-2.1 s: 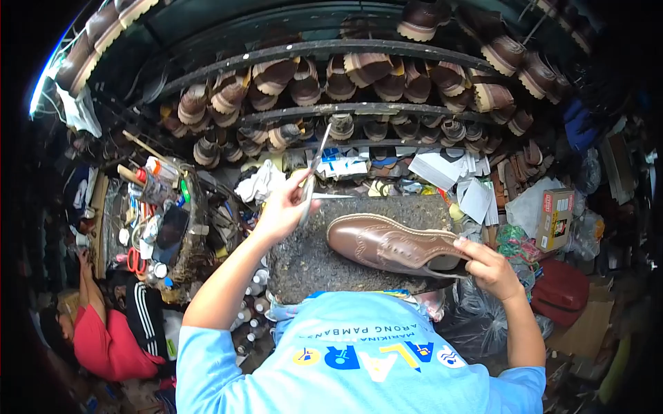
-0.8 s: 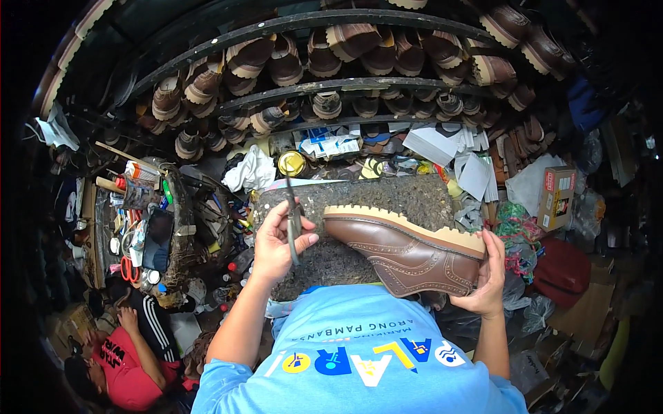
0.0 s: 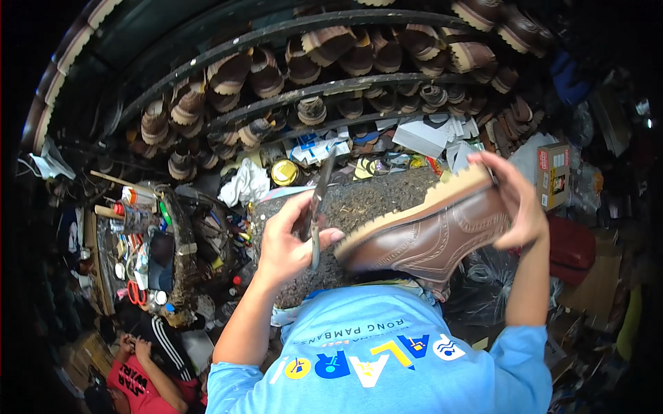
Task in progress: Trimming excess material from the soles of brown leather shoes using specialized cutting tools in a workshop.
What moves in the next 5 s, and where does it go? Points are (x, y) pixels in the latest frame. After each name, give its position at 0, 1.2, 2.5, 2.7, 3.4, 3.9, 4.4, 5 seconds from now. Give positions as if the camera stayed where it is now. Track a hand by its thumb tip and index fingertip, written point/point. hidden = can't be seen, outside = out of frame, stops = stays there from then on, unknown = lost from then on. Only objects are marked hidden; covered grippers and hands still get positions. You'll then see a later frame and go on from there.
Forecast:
metal scissors: (316, 212) (323, 236) (374, 218) (374, 217) (356, 242) (354, 269) (350, 269) (323, 262)
brown leather brogue shoe: (430, 230) (420, 189) (437, 202) (437, 202) (430, 199) (422, 216) stops
left hand: (339, 239)/(319, 192) (331, 223)/(329, 212) (334, 240)/(370, 204) (334, 236)/(370, 204) (327, 270)/(347, 225) (323, 306)/(345, 261) (316, 305)/(343, 260) (299, 298)/(317, 259)
right hand: (492, 245)/(479, 154) (433, 226)/(472, 186) (459, 210)/(475, 164) (458, 211)/(474, 163) (445, 230)/(480, 192) (429, 262)/(472, 228) (428, 266)/(474, 233) (428, 269)/(475, 235)

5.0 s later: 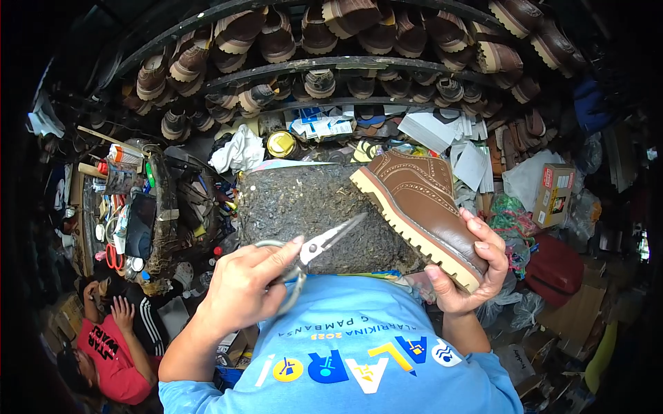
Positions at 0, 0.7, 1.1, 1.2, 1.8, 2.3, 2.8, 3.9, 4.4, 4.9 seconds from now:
metal scissors: (309, 252) (251, 259) (251, 259) (251, 259) (251, 259) (294, 244) (293, 234) (347, 229) (350, 252) (343, 272)
brown leather brogue shoe: (423, 214) (398, 224) (403, 215) (405, 214) (407, 212) (414, 208) (423, 202) (430, 213) (430, 212) (421, 219)
left hand: (278, 284)/(301, 244) (356, 269)/(350, 267) (338, 221)/(337, 216) (358, 240)/(365, 229) (369, 244)/(374, 231) (289, 263)/(289, 247) (265, 268)/(280, 232) (306, 247)/(338, 214) (314, 281)/(338, 241) (309, 306)/(335, 267)
right hand: (421, 271)/(478, 243) (394, 290)/(436, 265) (404, 276)/(447, 251) (406, 272)/(453, 245) (410, 265)/(458, 233) (421, 261)/(470, 229) (451, 239)/(494, 204) (479, 228)/(502, 183) (460, 247)/(502, 209) (442, 267)/(491, 238)

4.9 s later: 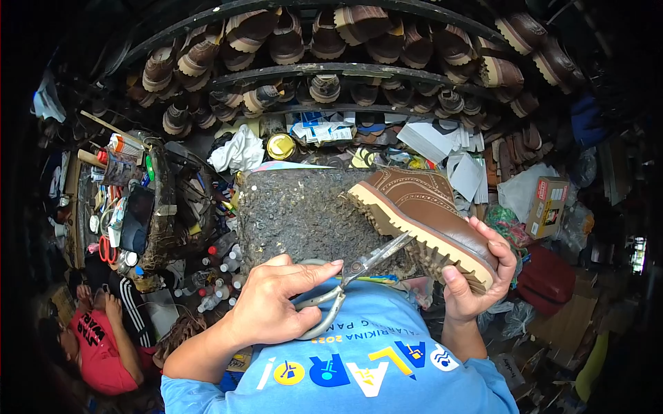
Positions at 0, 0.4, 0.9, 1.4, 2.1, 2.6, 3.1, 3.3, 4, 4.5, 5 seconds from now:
metal scissors: (350, 272) (345, 271) (308, 251) (263, 260) (263, 260) (263, 260) (300, 260) (304, 246) (364, 220) (349, 254) (345, 268)
brown leather brogue shoe: (425, 225) (422, 225) (417, 225) (414, 228) (413, 227) (421, 223) (432, 209) (434, 208) (434, 205) (429, 215) (422, 222)
left hand: (311, 307)/(340, 268) (296, 298)/(334, 266) (312, 274)/(317, 263) (376, 264)/(366, 261) (373, 251)/(375, 243) (302, 223)/(295, 221) (270, 287)/(281, 260) (268, 276)/(289, 241) (329, 242)/(362, 212) (314, 290)/(341, 250) (306, 308)/(336, 266)

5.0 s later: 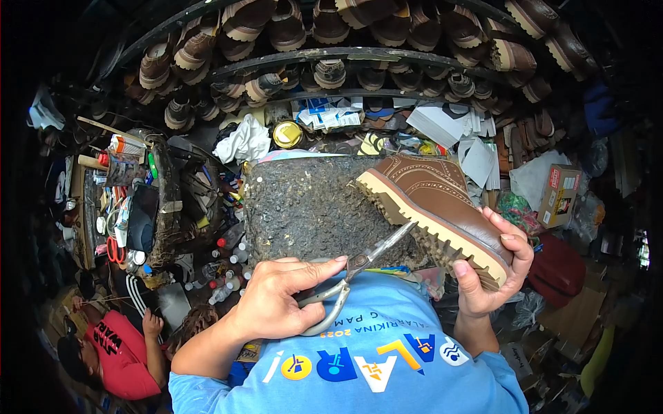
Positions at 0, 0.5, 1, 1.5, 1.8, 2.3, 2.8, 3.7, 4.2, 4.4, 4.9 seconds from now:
metal scissors: (354, 266) (356, 267) (347, 258) (357, 254) (353, 250) (311, 250) (268, 253) (268, 253) (268, 253) (284, 252) (313, 249)
left hand: (315, 304)/(345, 261) (313, 309)/(344, 264) (316, 290)/(341, 251) (321, 286)/(351, 247) (312, 280)/(347, 242) (286, 274)/(301, 254) (389, 242)/(385, 237) (389, 243)/(378, 236) (388, 248)/(379, 243) (347, 214)/(336, 212) (271, 279)/(289, 242)
right hand: (453, 267)/(503, 237) (451, 268)/(502, 240) (465, 260)/(511, 231) (467, 259)/(512, 230) (464, 264)/(512, 234) (462, 271)/(511, 239) (439, 288)/(494, 255) (433, 286)/(490, 256) (430, 287)/(486, 256) (436, 284)/(492, 254) (459, 264)/(508, 231)

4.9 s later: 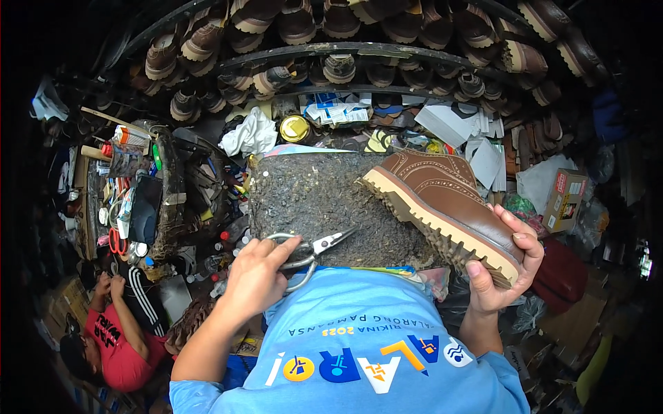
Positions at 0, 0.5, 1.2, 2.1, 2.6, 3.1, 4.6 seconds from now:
metal scissors: (317, 246) (356, 258) (356, 258) (279, 247) (279, 247) (313, 252) (316, 253)
left hand: (273, 275)/(293, 238) (324, 287)/(350, 244) (322, 284)/(352, 245) (390, 244)/(390, 237) (359, 216)/(357, 213) (281, 276)/(299, 245) (289, 278)/(308, 252)
right hand: (466, 267)/(516, 235) (467, 265)/(517, 234) (467, 266)/(516, 236) (443, 290)/(500, 262) (446, 288)/(502, 260) (497, 244)/(535, 211) (489, 261)/(528, 224)

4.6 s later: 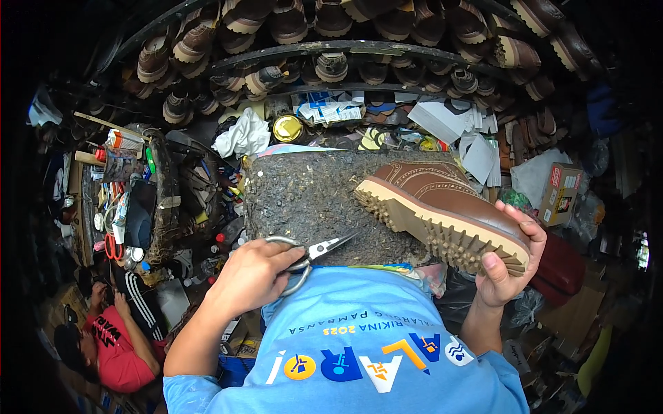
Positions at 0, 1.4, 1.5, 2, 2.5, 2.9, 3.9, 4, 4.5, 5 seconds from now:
brown leather brogue shoe: (443, 214) (448, 205) (447, 208) (457, 178) hidden hidden hidden hidden hidden hidden
left hand: (287, 278)/(306, 251) (347, 191)/(327, 145) (342, 203)/(348, 154) (376, 244)/(352, 193) unknown
right hand: (486, 256)/(524, 219) (513, 255)/(535, 207) (517, 252)/(539, 203) (546, 204)/(535, 174) (571, 158)/(591, 150) unknown

